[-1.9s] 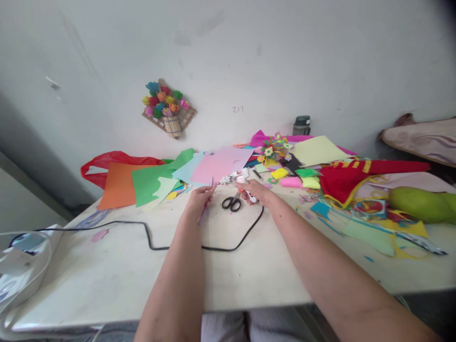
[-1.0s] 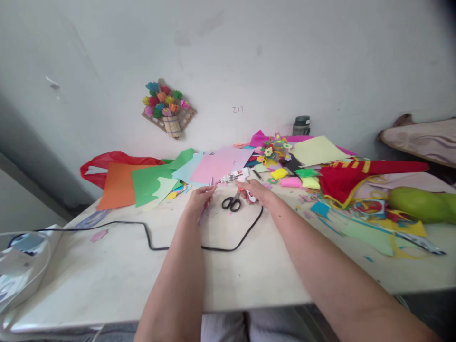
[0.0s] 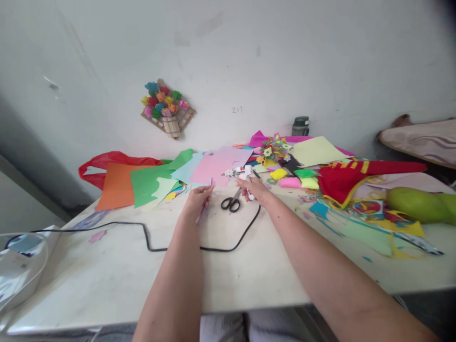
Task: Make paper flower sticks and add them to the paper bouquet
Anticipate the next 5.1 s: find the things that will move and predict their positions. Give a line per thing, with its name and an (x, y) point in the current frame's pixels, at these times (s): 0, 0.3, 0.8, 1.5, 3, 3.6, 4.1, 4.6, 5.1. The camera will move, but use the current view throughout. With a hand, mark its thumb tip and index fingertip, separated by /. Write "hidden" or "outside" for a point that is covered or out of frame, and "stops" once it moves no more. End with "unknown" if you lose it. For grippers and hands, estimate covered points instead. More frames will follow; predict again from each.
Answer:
white hot glue gun: (242, 175) (241, 174) (230, 179) hidden (183, 205) stops
pink rolled paper stick: (205, 200) (205, 199) (196, 196) (197, 190) (219, 204) (223, 198) (225, 200) stops
small pale pink paper flower: hidden hidden (265, 186) (265, 186) (262, 182) (249, 178) (240, 178) stops
left hand: (214, 188)/(215, 189) (210, 183)/(211, 184) (203, 176)/(202, 178) (201, 155)/(201, 158) (227, 183)/(229, 182) (233, 181)/(233, 184) (236, 182)/(232, 186) stops
right hand: (236, 180)/(238, 185) (236, 181)/(237, 184) (229, 187)/(228, 188) (193, 209)/(191, 206) (266, 183)/(267, 186) (251, 179)/(250, 181) (244, 179)/(244, 180) stops

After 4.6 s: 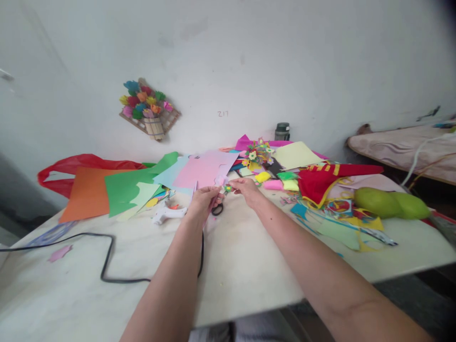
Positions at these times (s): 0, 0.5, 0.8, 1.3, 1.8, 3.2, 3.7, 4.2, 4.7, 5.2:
pink rolled paper stick: (211, 206) (211, 206) (211, 206) (210, 206) (211, 207) (212, 208) (212, 208) (212, 210) (211, 212) (213, 218)
right hand: (229, 183)/(229, 184) (228, 183)/(228, 185) (228, 183)/(228, 185) (227, 185)/(227, 187) (227, 181)/(226, 185) (224, 188)/(223, 186) (223, 187)/(227, 191) (224, 186)/(233, 191) (225, 182)/(227, 190) (225, 186)/(236, 191)

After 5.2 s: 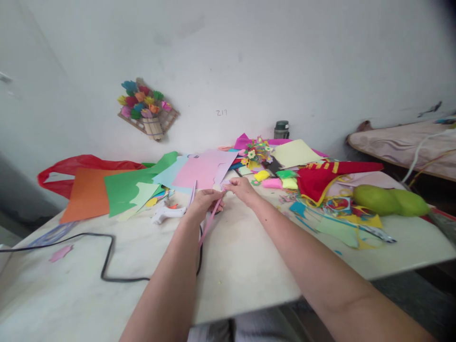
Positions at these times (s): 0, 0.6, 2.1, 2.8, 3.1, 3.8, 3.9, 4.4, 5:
pink rolled paper stick: (212, 217) (212, 220) (213, 207) (212, 207) (212, 207) (212, 208) (212, 208) (213, 211) (215, 211)
right hand: (224, 185)/(235, 190) (224, 181)/(227, 187) (228, 180)/(223, 177) (225, 184)/(219, 182) (224, 184)/(219, 185) (224, 185)/(219, 187) (224, 184)/(219, 187) (224, 183)/(218, 182) (227, 180)/(223, 179)

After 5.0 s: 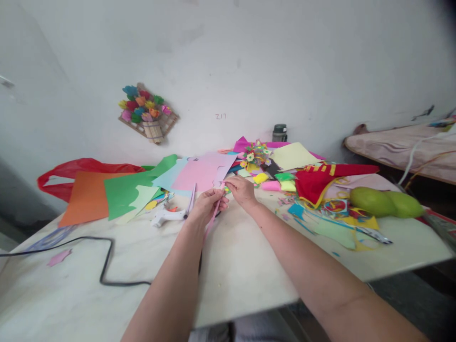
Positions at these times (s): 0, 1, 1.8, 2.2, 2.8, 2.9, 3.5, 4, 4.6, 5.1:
pink rolled paper stick: (214, 214) (223, 225) (213, 188) (210, 187) (207, 190) (208, 191) (212, 191) (211, 193) (207, 191) (200, 185)
small pale pink paper flower: (222, 185) (229, 189) (193, 163) (192, 163) (187, 171) (190, 171) (196, 176) (195, 174) (187, 168) (181, 164)
left hand: (224, 192)/(224, 194) (230, 202)/(229, 205) (216, 188)/(214, 192) (213, 187)/(211, 189) (202, 183)/(204, 185) (202, 183)/(204, 185) (203, 183)/(203, 187) (202, 182)/(203, 182) (206, 183)/(207, 185) (210, 185)/(211, 189)
right hand: (226, 182)/(222, 182) (232, 182)/(227, 181) (225, 188)/(222, 193) (215, 198)/(217, 204) (219, 200)/(220, 203) (220, 200)/(219, 202) (224, 197)/(225, 197) (217, 197)/(217, 198) (216, 201)/(220, 207) (214, 200)/(221, 205)

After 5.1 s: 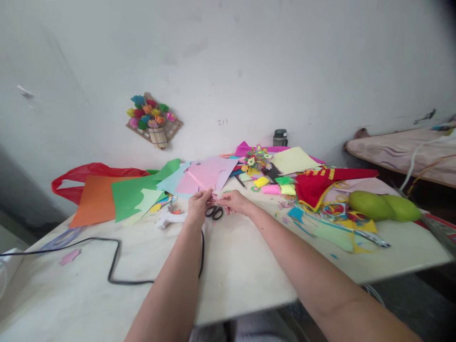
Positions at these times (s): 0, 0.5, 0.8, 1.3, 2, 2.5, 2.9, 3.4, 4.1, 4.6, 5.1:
pink rolled paper stick: (203, 188) (181, 188) (184, 188) (183, 189) (181, 193) (184, 192) (185, 193) (189, 192) (202, 191) (211, 197) (215, 202)
small pale pink paper flower: (185, 168) (160, 178) (165, 179) (161, 183) (159, 189) (161, 187) (162, 187) (165, 186) (184, 177) (200, 182) (210, 183)
black-handled scissors: (215, 211) (215, 211) (224, 213) (230, 204) (225, 199) (226, 200) (227, 201) (230, 199) (238, 198) (242, 199) (245, 204)
left hand: (212, 189)/(213, 192) (197, 186)/(197, 189) (202, 187)/(201, 190) (199, 185)/(199, 190) (195, 186)/(193, 191) (199, 187)/(196, 193) (200, 187)/(197, 193) (201, 188)/(198, 192) (210, 189)/(206, 192) (218, 197)/(212, 194) (218, 204)/(213, 197)
right hand: (216, 203)/(222, 208) (214, 210)/(215, 212) (220, 209)/(225, 208) (232, 208)/(230, 201) (224, 201)/(228, 204) (221, 202)/(227, 204) (223, 202)/(228, 204) (225, 203)/(229, 203) (235, 203)/(241, 199) (244, 201)/(244, 194) (247, 203)/(246, 199)

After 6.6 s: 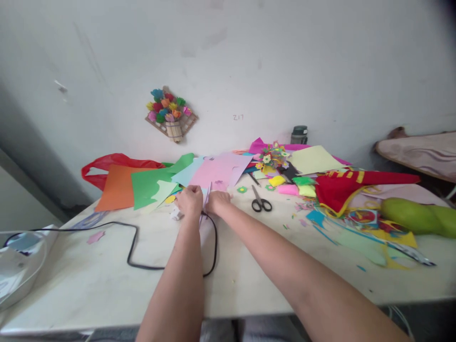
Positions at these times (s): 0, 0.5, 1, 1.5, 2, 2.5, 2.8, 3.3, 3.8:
lavender rolled paper stick: (207, 198) (206, 197) (207, 192) (208, 204) (220, 214) (220, 205) (214, 208) (215, 209) (190, 212)
left hand: (198, 188)/(198, 189) (200, 188)/(202, 189) (202, 181)/(205, 186) (213, 183)/(215, 185) (229, 194)/(230, 197) (228, 192)/(228, 194) (222, 189)/(225, 191) (224, 191)/(225, 191) (187, 177)/(188, 177)

